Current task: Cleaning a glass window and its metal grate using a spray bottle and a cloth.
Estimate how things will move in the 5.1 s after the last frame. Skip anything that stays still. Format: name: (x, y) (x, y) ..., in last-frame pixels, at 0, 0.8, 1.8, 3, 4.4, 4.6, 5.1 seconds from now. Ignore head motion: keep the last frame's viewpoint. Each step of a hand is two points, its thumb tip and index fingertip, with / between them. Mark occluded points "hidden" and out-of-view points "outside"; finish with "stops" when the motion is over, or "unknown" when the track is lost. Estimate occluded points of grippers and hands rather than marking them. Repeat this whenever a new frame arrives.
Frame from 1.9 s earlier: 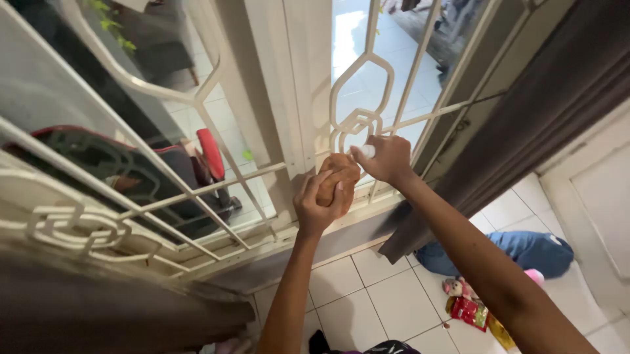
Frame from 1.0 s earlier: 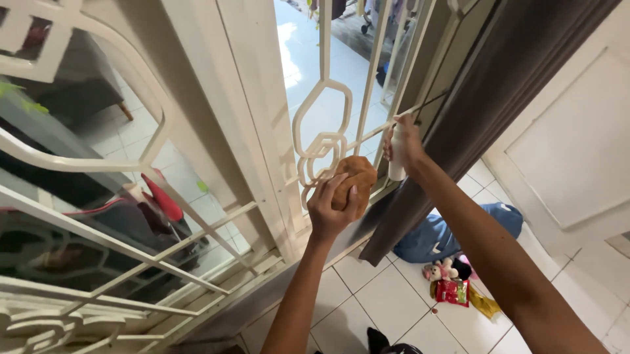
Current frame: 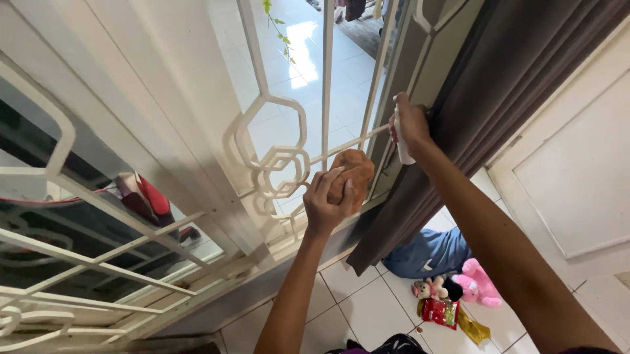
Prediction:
orange-brown cloth: (351, 177) (352, 173) (352, 144) (378, 50) (362, 55) (364, 53) (372, 51)
small white spray bottle: (403, 136) (408, 136) (345, 162) (368, 112) stops
left hand: (347, 181)/(341, 169) (348, 177)/(342, 166) (359, 157)/(350, 141) (385, 107)/(375, 109) (384, 103)/(371, 110) stops
right hand: (398, 93)/(395, 123) (426, 96)/(408, 122) (427, 140)/(380, 124) (393, 44)/(412, 28) (340, 94)/(344, 68) (340, 95)/(337, 76) (346, 78)/(341, 61)

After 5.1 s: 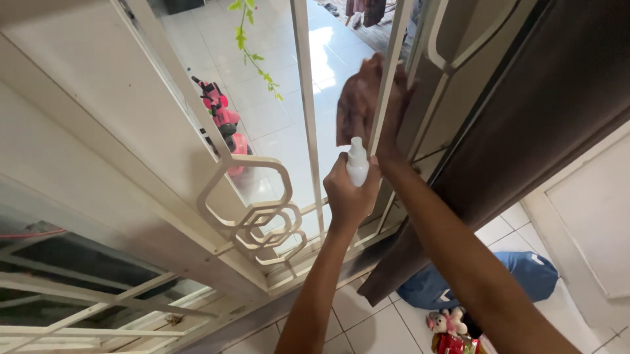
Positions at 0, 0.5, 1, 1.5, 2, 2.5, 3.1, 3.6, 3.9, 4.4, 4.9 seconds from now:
orange-brown cloth: (364, 98) (367, 117) (360, 134) (360, 142) (414, 159) (382, 176) (361, 161) (375, 150) (354, 172) (354, 168) (384, 178)
small white spray bottle: (357, 163) (358, 164) (357, 165) (370, 172) (341, 207) (346, 213) (366, 209) (362, 203) (361, 208) (368, 215) (357, 215)
left hand: (375, 159)/(364, 162) (377, 161)/(367, 163) (375, 161)/(365, 167) (387, 172)/(373, 168) (359, 206)/(351, 200) (362, 210)/(351, 197) (381, 203)/(368, 190) (375, 196)/(363, 192) (375, 201)/(365, 198) (383, 210)/(368, 206) (373, 211)/(360, 211)
right hand: (336, 126)/(328, 111) (361, 135)/(362, 102) (362, 130)/(366, 134) (369, 124)/(370, 118) (419, 151)/(438, 138) (386, 174)/(375, 173) (376, 149)/(366, 146) (378, 141)/(375, 131) (364, 134)/(366, 119) (353, 146)/(356, 129) (377, 182)/(373, 171)

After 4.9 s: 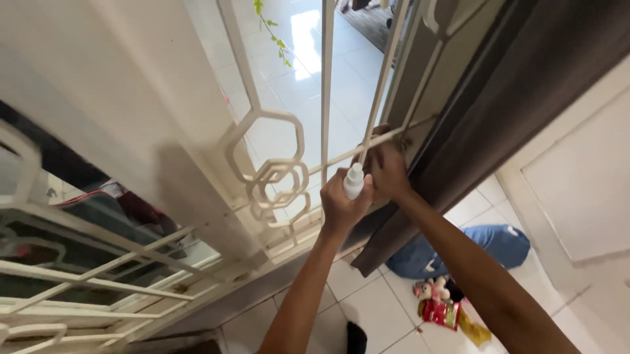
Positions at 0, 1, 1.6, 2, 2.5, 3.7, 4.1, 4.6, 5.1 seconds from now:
orange-brown cloth: (379, 148) (330, 116) (321, 103) (311, 109) (318, 89) (311, 110) (344, 118) (348, 173) (341, 122)
small white spray bottle: (353, 182) (292, 177) (285, 170) (288, 179) (285, 180) (279, 182) (286, 179) (307, 201) (305, 205)
left hand: (369, 177)/(356, 178) (307, 172)/(290, 165) (299, 162)/(284, 164) (298, 170)/(283, 167) (296, 171)/(282, 171) (290, 174)/(275, 175) (297, 173)/(281, 175) (317, 194)/(302, 192) (315, 195)/(301, 196)
right hand: (372, 152)/(367, 140) (332, 106)/(333, 79) (306, 131)/(294, 101) (284, 123)/(282, 71) (292, 110)/(301, 74) (304, 121)/(291, 100) (344, 120)/(345, 95) (347, 172)/(350, 154) (312, 141)/(316, 125)

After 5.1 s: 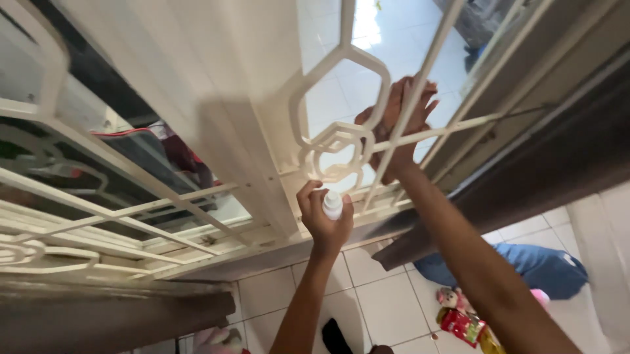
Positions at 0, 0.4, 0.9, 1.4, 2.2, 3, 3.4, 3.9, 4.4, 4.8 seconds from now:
orange-brown cloth: (396, 116) (364, 153) (368, 167) (365, 167) (412, 146) (456, 244) (437, 297) (361, 347) outside outside
small white spray bottle: (333, 206) (327, 202) (323, 198) (325, 197) (327, 218) (430, 263) (439, 304) (402, 346) (220, 350) (128, 339)
left hand: (347, 196)/(330, 194) (339, 193)/(324, 188) (336, 189)/(320, 185) (338, 188)/(322, 183) (341, 206)/(330, 203) (443, 255)/(431, 221) (422, 284)/(424, 254) (353, 326)/(344, 312) outside/(204, 337) outside/(167, 326)
right hand: (356, 132)/(365, 115) (339, 128)/(343, 106) (376, 163)/(378, 144) (349, 145)/(353, 127) (379, 149)/(408, 117) (468, 240)/(434, 216) (438, 313)/(436, 284) (392, 340)/(393, 314) (245, 309)/(203, 327) (109, 338)/(135, 293)

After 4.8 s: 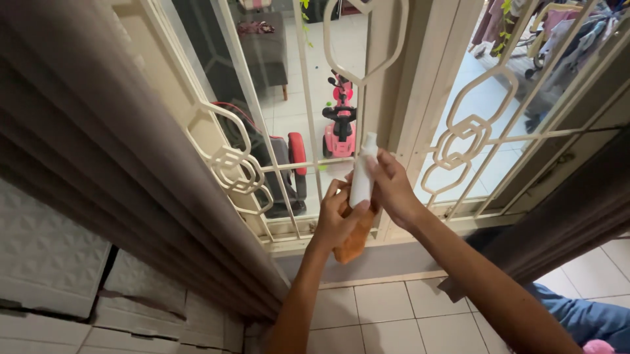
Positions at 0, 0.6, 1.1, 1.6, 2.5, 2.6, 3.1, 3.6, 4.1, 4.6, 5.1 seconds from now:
orange-brown cloth: (354, 228) (337, 233) (298, 283) (254, 350) outside outside outside outside (382, 333) (393, 329) (398, 247)
small white spray bottle: (363, 174) (360, 188) (308, 251) (265, 308) outside outside outside (360, 352) (404, 332) (404, 318) (405, 223)
red plastic stool: outside outside outside outside outside outside outside outside (358, 347) (351, 299) (351, 299)
left hand: (368, 203)/(363, 191) (331, 212)/(329, 207) (255, 280)/(277, 267) (242, 353)/(222, 342) outside outside outside outside/(308, 350) outside/(355, 326) (390, 339)/(367, 305) (428, 267)/(397, 215)
right hand: (372, 157)/(363, 157) (372, 167)/(351, 180) (301, 289)/(283, 249) (261, 334)/(251, 307) outside outside outside (348, 344)/(341, 346) (394, 325)/(386, 323) (395, 320)/(390, 309) (396, 230)/(394, 205)

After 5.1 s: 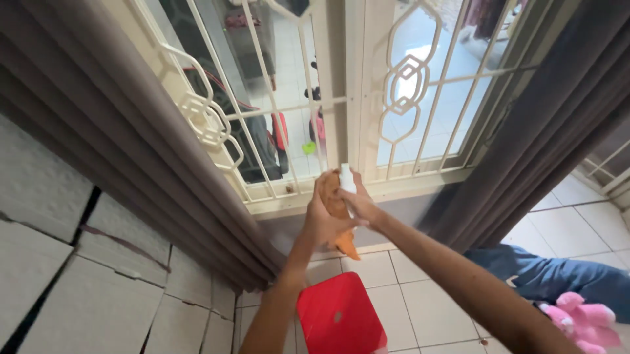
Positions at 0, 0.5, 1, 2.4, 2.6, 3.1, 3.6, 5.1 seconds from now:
orange-brown cloth: (337, 208) (279, 49) (257, 2) (273, 35) (289, 53) (290, 55) (278, 35) outside
small white spray bottle: (348, 187) (291, 26) outside (281, 21) (299, 44) hidden hidden outside
left hand: (363, 223)/(331, 171) (302, 49)/(279, 26) (273, 3)/outside (293, 32)/(271, 12) (309, 47)/(284, 32) (309, 52)/(291, 35) (294, 30)/(271, 18) outside
right hand: (337, 192)/(338, 171) (299, 47)/(316, 2) outside outside outside (283, 19)/(294, 12) (270, 6)/(295, 8) outside

